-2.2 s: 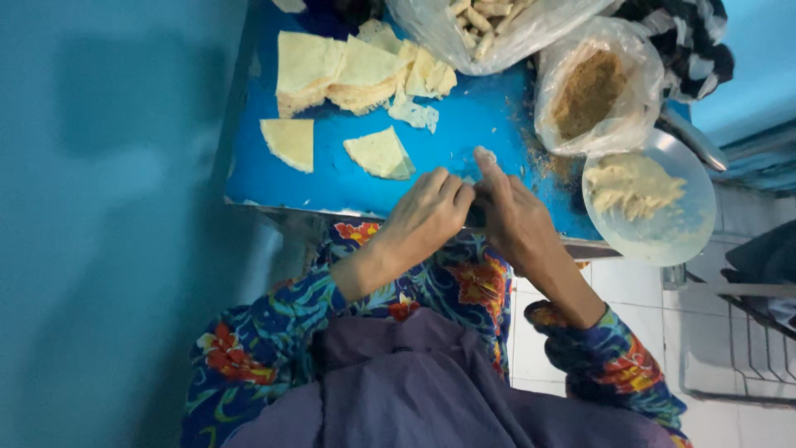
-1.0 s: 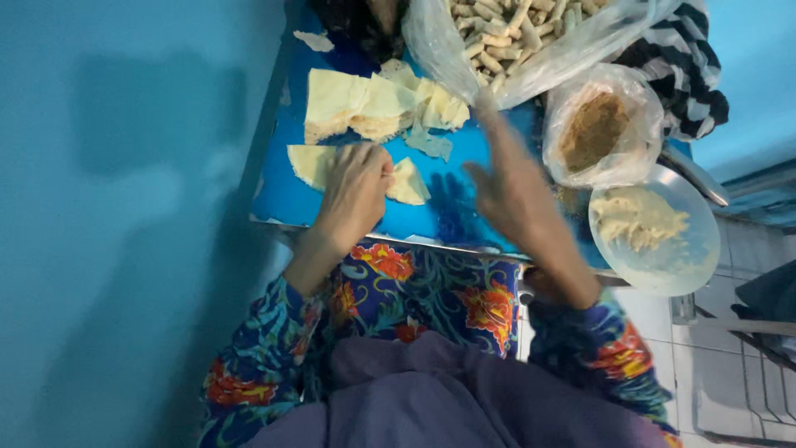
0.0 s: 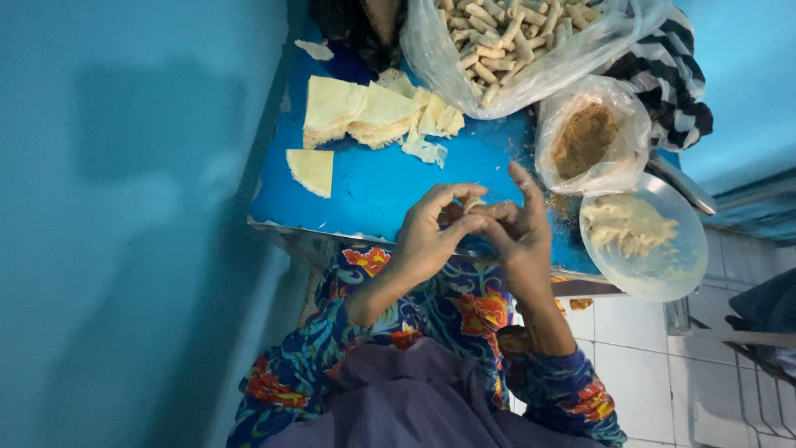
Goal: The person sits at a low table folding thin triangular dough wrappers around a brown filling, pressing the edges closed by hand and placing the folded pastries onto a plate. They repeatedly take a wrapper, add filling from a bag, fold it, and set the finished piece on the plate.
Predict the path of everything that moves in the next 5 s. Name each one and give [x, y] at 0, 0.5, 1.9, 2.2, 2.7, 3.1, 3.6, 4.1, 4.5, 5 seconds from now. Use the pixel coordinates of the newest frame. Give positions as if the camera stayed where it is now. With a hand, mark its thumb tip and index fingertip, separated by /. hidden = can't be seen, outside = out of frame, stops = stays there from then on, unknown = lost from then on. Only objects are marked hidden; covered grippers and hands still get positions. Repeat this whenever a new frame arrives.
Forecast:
thin stack of triangular dough wrappers: [473, 204] [407, 190] [390, 183] stops
triangular dough wrapper: hidden [529, 189] [482, 235] [471, 239] [475, 237] [474, 239] [483, 236] [481, 236] stops
left hand: [482, 220]/[479, 191] [400, 168]/[396, 152] [455, 260]/[465, 247] [455, 263]/[467, 248] [458, 262]/[467, 248] [459, 262]/[467, 249] [458, 263]/[465, 248] [457, 249]/[457, 235] [460, 241]/[448, 228] [457, 238]/[447, 235]
right hand: [481, 220]/[514, 169] [547, 195]/[592, 151] [574, 269]/[567, 234] [501, 245]/[474, 212] [508, 255]/[481, 213] [498, 251]/[474, 220] [580, 151]/[577, 134] [560, 138]/[582, 100] [555, 145]/[575, 116] [487, 230]/[493, 214]

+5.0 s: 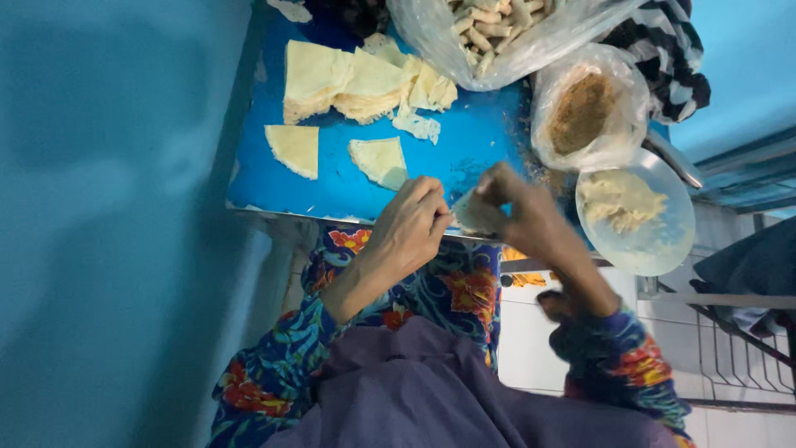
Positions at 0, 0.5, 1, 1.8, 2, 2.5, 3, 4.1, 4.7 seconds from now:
thin stack of triangular dough wrappers: [381, 161] [381, 161] [381, 161] [381, 161] [381, 161] [381, 161] [381, 161] [440, 190] [463, 194]
triangular dough wrapper: [470, 213] [473, 214] [478, 212] [473, 200] [472, 199] [472, 195] hidden hidden hidden
left hand: [450, 217]/[440, 214] [452, 217]/[443, 215] [462, 234]/[470, 221] [454, 220]/[466, 212] [456, 223]/[462, 216] [461, 196]/[463, 194] [456, 210]/[461, 204] [432, 191]/[428, 172] [471, 205]/[468, 182]
right hand: [480, 208]/[487, 192] [502, 223]/[511, 204] [499, 218]/[507, 200] [485, 208]/[488, 179] [487, 222]/[488, 199] [483, 212]/[484, 186] [490, 210]/[496, 181] [453, 187]/[483, 119] [480, 208]/[502, 157]

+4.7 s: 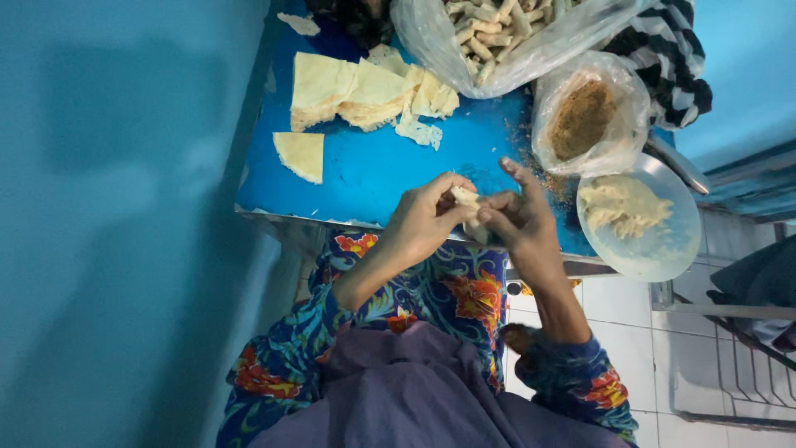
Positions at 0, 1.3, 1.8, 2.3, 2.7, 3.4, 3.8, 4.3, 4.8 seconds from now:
thin stack of triangular dough wrappers: [465, 199] [397, 146] stops
left hand: [473, 210]/[470, 187] [457, 250]/[462, 233] [457, 251]/[464, 235] [459, 250]/[463, 235] [456, 251]/[461, 237] [457, 244]/[450, 232] [451, 231]/[440, 216] [447, 224]/[441, 220] [439, 227]/[451, 214]
right hand: [483, 214]/[505, 163] [646, 250]/[615, 235] [503, 233]/[474, 201] [472, 225]/[468, 189] [526, 218]/[508, 189] [553, 128]/[577, 83] [480, 210]/[492, 183] [503, 225]/[507, 197] [502, 219]/[506, 185]

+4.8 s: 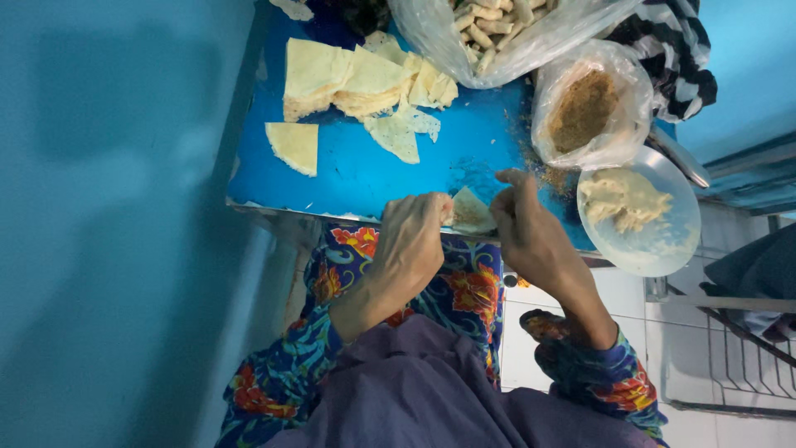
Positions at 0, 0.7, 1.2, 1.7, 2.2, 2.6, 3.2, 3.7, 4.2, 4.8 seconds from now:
thin stack of triangular dough wrappers: [394, 137] [394, 137] [394, 137] [394, 137] [394, 137] [394, 137] [394, 137] [394, 137] [394, 137] [448, 200]
triangular dough wrapper: [469, 213] [468, 211] [467, 211] [465, 195] [464, 198] [468, 201] [466, 201] [463, 196] [460, 189] hidden
left hand: [436, 220]/[448, 207] [453, 225]/[458, 218] [439, 230]/[463, 216] [449, 214]/[464, 198] [451, 226]/[457, 218] [458, 194]/[457, 194] [458, 199]/[456, 199] [447, 215]/[453, 204] [448, 189]/[438, 151] [445, 239]/[440, 208]
right hand: [500, 213]/[505, 178] [481, 219]/[489, 189] [489, 233]/[497, 206] [474, 222]/[475, 200] [479, 218]/[482, 191] [473, 201]/[472, 167] [482, 202]/[489, 169] [480, 213]/[489, 179] [485, 211]/[475, 157] [525, 179]/[509, 141]

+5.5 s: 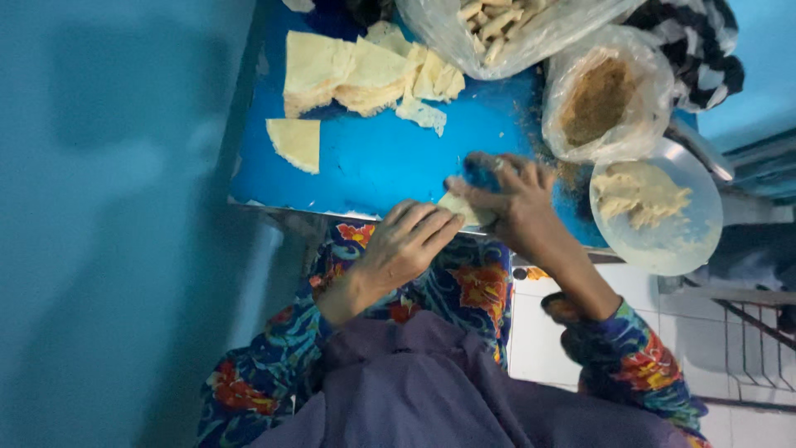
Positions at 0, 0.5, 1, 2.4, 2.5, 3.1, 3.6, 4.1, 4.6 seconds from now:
thin stack of triangular dough wrappers: [464, 209] [466, 207] [461, 206] [465, 205] [465, 205] [462, 201] [459, 194] stops
left hand: [440, 235]/[458, 215] [449, 237]/[457, 221] [436, 216]/[428, 202] [449, 216]/[454, 208] [447, 220]/[457, 209] [447, 230]/[457, 216] [449, 209]/[453, 206] [452, 211]/[450, 205] [444, 221]/[451, 208]
right hand: [479, 218]/[448, 185] [599, 129]/[582, 105] [567, 95]/[588, 52] [489, 207]/[493, 181] [488, 206]/[489, 181] [483, 204]/[487, 174] [468, 221]/[464, 186] [462, 206]/[457, 171] [471, 212]/[469, 175]

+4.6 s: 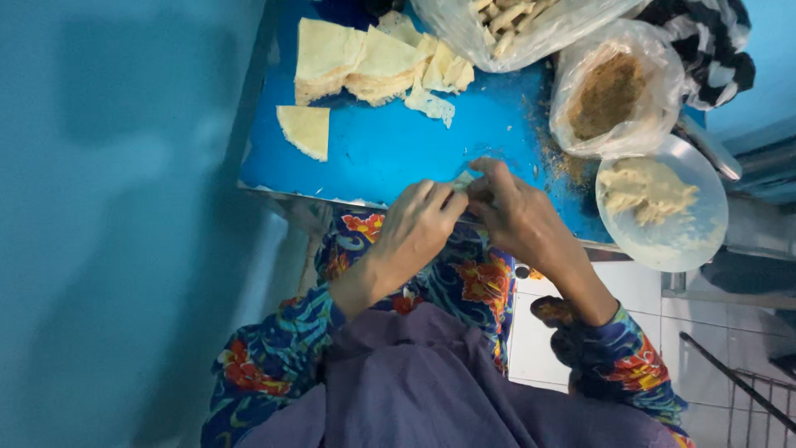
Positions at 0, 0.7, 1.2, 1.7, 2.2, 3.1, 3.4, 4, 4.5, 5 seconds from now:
thin stack of triangular dough wrappers: [463, 184] [461, 183] [458, 175] [456, 167] hidden hidden hidden hidden hidden hidden
thin stack of triangular dough wrappers: [305, 128] [305, 128] [305, 128] [305, 128] [320, 133] [503, 185] [472, 194] [476, 187] [472, 192] [467, 190]
left hand: [449, 213]/[456, 200] [454, 181]/[455, 181] [449, 194]/[456, 183] [463, 192]/[445, 143] [318, 124]/[308, 108] [451, 191]/[458, 167] [449, 185]/[468, 175] [468, 200]/[468, 173] [467, 205]/[469, 174] [452, 188]/[458, 158]
right hand: [477, 204]/[476, 167] [483, 197]/[476, 159] [476, 191]/[480, 154] [481, 210]/[468, 145] [546, 67]/outside [532, 181]/[568, 126] [491, 201]/[538, 145] [483, 211]/[517, 165] [486, 208]/[513, 158] [503, 195]/[532, 155]

